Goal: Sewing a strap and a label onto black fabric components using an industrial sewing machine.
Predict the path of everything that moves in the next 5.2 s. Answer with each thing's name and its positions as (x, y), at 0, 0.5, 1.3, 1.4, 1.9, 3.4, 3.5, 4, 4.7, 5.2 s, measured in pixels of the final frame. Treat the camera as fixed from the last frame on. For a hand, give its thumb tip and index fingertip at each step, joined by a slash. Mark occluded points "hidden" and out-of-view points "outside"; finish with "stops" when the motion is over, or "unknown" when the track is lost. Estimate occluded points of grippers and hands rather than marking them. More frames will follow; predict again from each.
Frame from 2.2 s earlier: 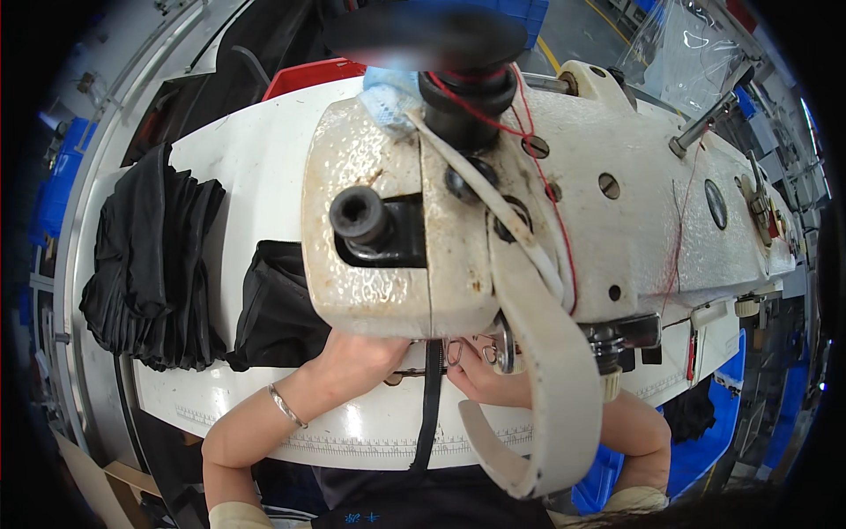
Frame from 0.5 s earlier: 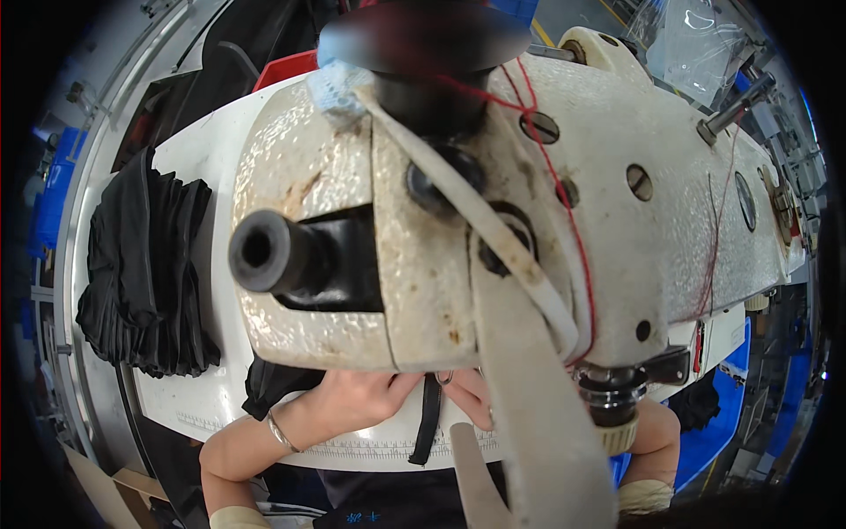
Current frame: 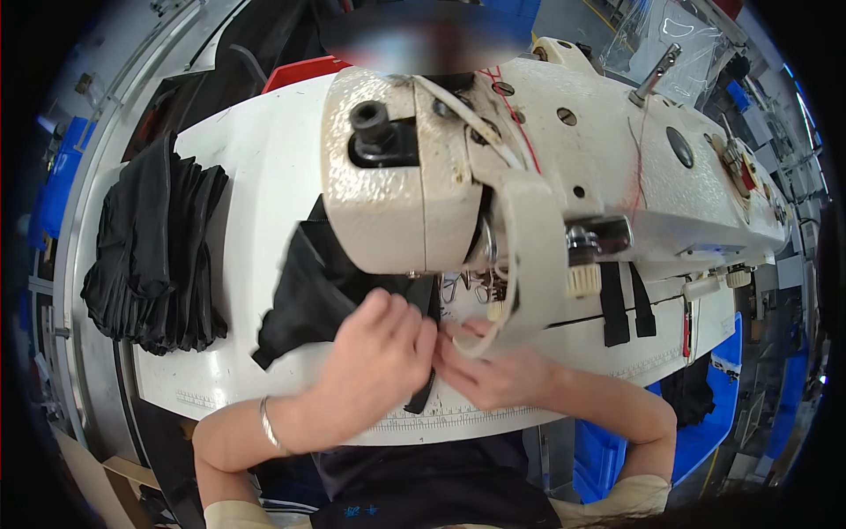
black fabric pouch: (330, 291) (367, 339) (363, 337) (367, 337) (368, 340) hidden hidden hidden hidden (322, 187)
black zipper strip: (430, 357) (439, 345) (439, 346) (444, 348) (445, 348) hidden hidden hidden hidden hidden
left hand: (404, 358)/(414, 343) (401, 446)/(411, 437) (397, 439)/(405, 426) (416, 435)/(422, 420) (423, 430)/(431, 412) (399, 346)/(416, 332) (398, 347)/(416, 332) (387, 352)/(408, 337) (390, 328)/(419, 304) (392, 297)/(408, 275)
right hand: (464, 379)/(445, 357) (460, 422)/(445, 412) (466, 432)/(457, 419) (466, 431)/(456, 419) (469, 436)/(459, 418) (461, 345)/(455, 324) (462, 342)/(457, 320) (475, 335)/(468, 315) (453, 344)/(445, 327) (472, 321)/(455, 302)

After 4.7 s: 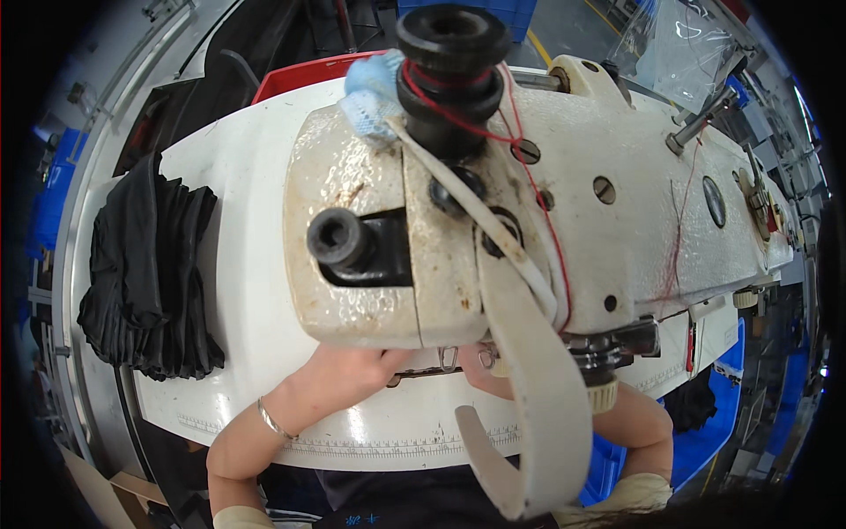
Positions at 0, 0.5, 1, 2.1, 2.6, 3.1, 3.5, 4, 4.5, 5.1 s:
black fabric pouch: hidden (313, 211) (349, 353) (611, 401) hidden hidden hidden hidden hidden hidden
black fabric pouch with label: (132, 241) (132, 241) (132, 241) (132, 241) (132, 241) (145, 244) (215, 60) (293, 348) (296, 367) (366, 353)
left hand: (389, 355)/(418, 331) (390, 324)/(405, 301) (414, 472)/(422, 460) (441, 443)/(456, 422) (181, 414)/(173, 400) (143, 288)/(123, 262) (130, 275)/(121, 271) (358, 384)/(344, 365) (266, 352)/(259, 343) (413, 232)/(414, 215)
right hand: (454, 369)/(445, 352) (473, 343)/(455, 326) (431, 356)/(403, 361) (579, 413)/(590, 396) (438, 460)/(417, 450) (159, 247)/(168, 243) (164, 237)/(166, 221) (278, 466)/(255, 440) (349, 371)/(327, 346) (431, 405)/(408, 372)

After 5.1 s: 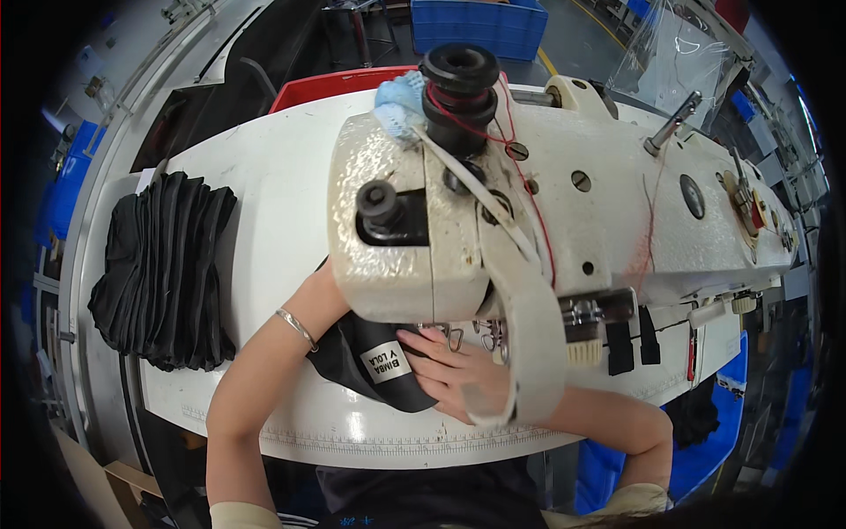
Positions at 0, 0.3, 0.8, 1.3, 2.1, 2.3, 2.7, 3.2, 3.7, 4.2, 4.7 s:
black fabric pouch with label: (377, 350) (393, 364) (387, 363) (415, 356) (367, 340) stops
black zipper strip: hidden hidden hidden hidden hidden hidden (671, 434) (479, 489) (435, 484) (326, 462) (445, 505)
black zipper strip: hidden hidden hidden hidden hidden hidden (676, 438) (488, 489) (446, 485) (577, 493) hidden
left hand: (426, 237)/(428, 221) (381, 264)/(386, 242) (381, 277)/(390, 247) (337, 311)/(345, 272) (556, 334)/(585, 297) (578, 252)/(589, 223) (601, 248)/(595, 227) (462, 493)/(474, 459) (428, 490)/(425, 487) (203, 477)/(202, 464) (437, 511)/(448, 504)
right hand: (437, 407)/(416, 373) (424, 390)/(413, 364) (446, 388)/(426, 378) (447, 395)/(440, 383) (607, 213)/(610, 189) (610, 209)/(616, 193) (679, 429)/(669, 402) (505, 500)/(495, 457) (451, 484)/(452, 484) (679, 470)/(663, 474) (449, 513)/(446, 502)

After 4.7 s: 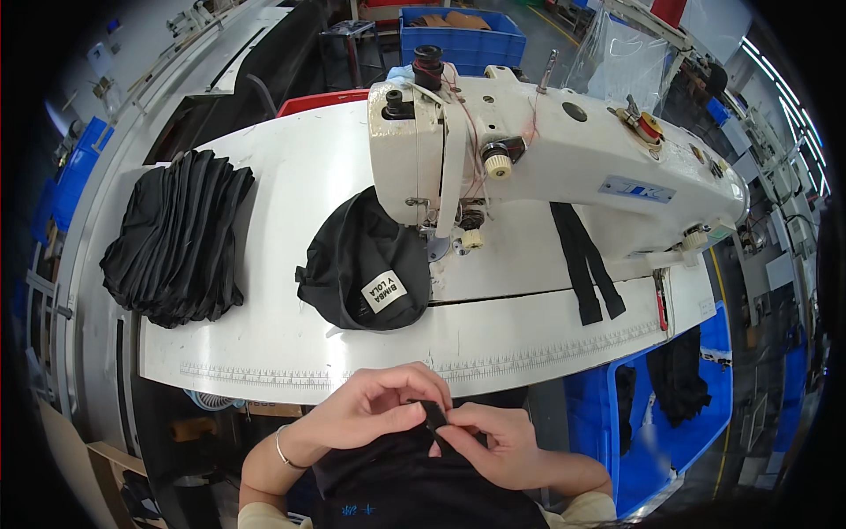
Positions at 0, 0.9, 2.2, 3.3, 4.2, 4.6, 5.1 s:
black fabric pouch with label: (364, 262) (322, 242) hidden hidden (291, 256) (332, 249) (340, 237)
black zipper strip: (434, 418) (441, 341) (435, 364) (436, 360) (429, 357) (431, 328) (432, 341)
left hand: (425, 413)/(436, 406) (400, 297)/(410, 278) (397, 300)/(411, 279) (388, 329)/(409, 307) (387, 319)/(406, 291) (394, 314)/(402, 282) (400, 292)/(408, 269)
right hand: (439, 436)/(435, 423) (458, 313)/(456, 300) (438, 340)/(436, 323) (441, 335)/(434, 311) (461, 313)/(452, 298) (458, 290)/(442, 268) (446, 317)/(431, 296)

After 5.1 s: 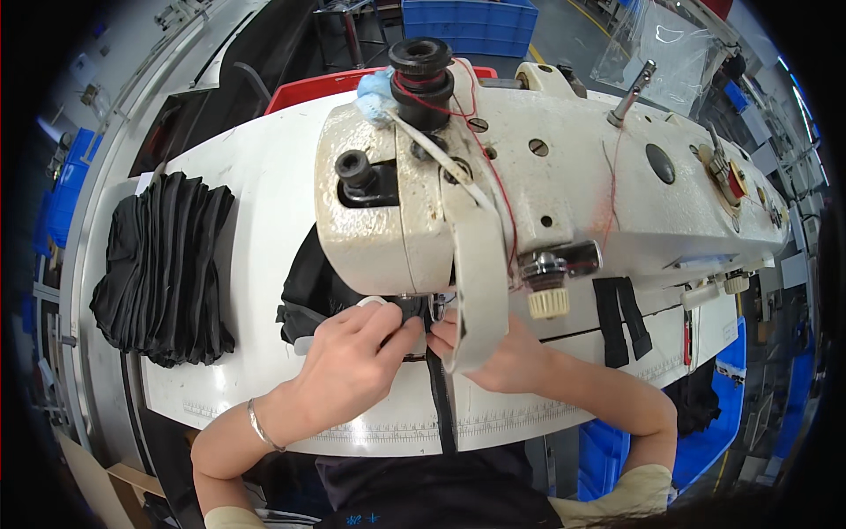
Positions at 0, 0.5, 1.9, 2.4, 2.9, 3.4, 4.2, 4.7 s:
black fabric pouch with label: (324, 291) (295, 335) (355, 336) (356, 353) (361, 338) (368, 354) stops
black zipper strip: (439, 390) hidden (437, 367) (444, 366) (438, 359) (439, 371) stops
left hand: (401, 347)/(409, 324) (381, 361)/(395, 340) (396, 454)/(394, 443) (366, 445)/(387, 423) (291, 342)/(301, 333) (400, 461)/(419, 442) (406, 456)/(420, 438) (417, 454)/(429, 433)
right hand: (456, 361)/(438, 341) (461, 389)/(454, 374) (450, 455)/(433, 440) (450, 461)/(445, 442) (463, 469)/(451, 449) (469, 471)/(454, 451) (460, 470)/(451, 455) (461, 472)/(451, 455)

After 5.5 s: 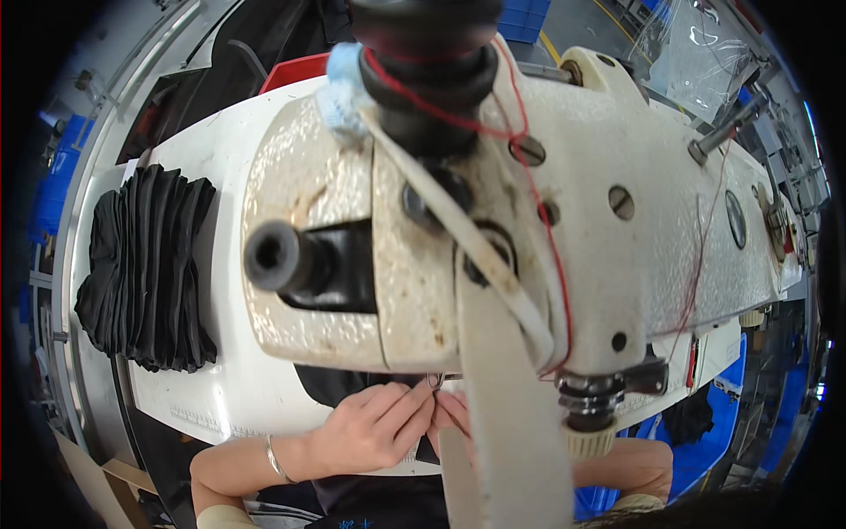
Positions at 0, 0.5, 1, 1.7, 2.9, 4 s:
black fabric pouch with label: (337, 384) hidden hidden (443, 380) (279, 346) (282, 293)
black zipper strip: hidden hidden hidden (492, 423) (401, 427) (405, 404)
left hand: (404, 425)/(423, 402) (398, 349)/(416, 325) (399, 356)/(422, 335) (392, 368)/(423, 344) (326, 376)/(333, 353) (387, 275)/(396, 248)
right hand: (445, 447)/(435, 424) (450, 390)/(448, 373) (456, 384)/(452, 365) (486, 380)/(478, 360) (396, 362)/(396, 360) (448, 354)/(427, 333)

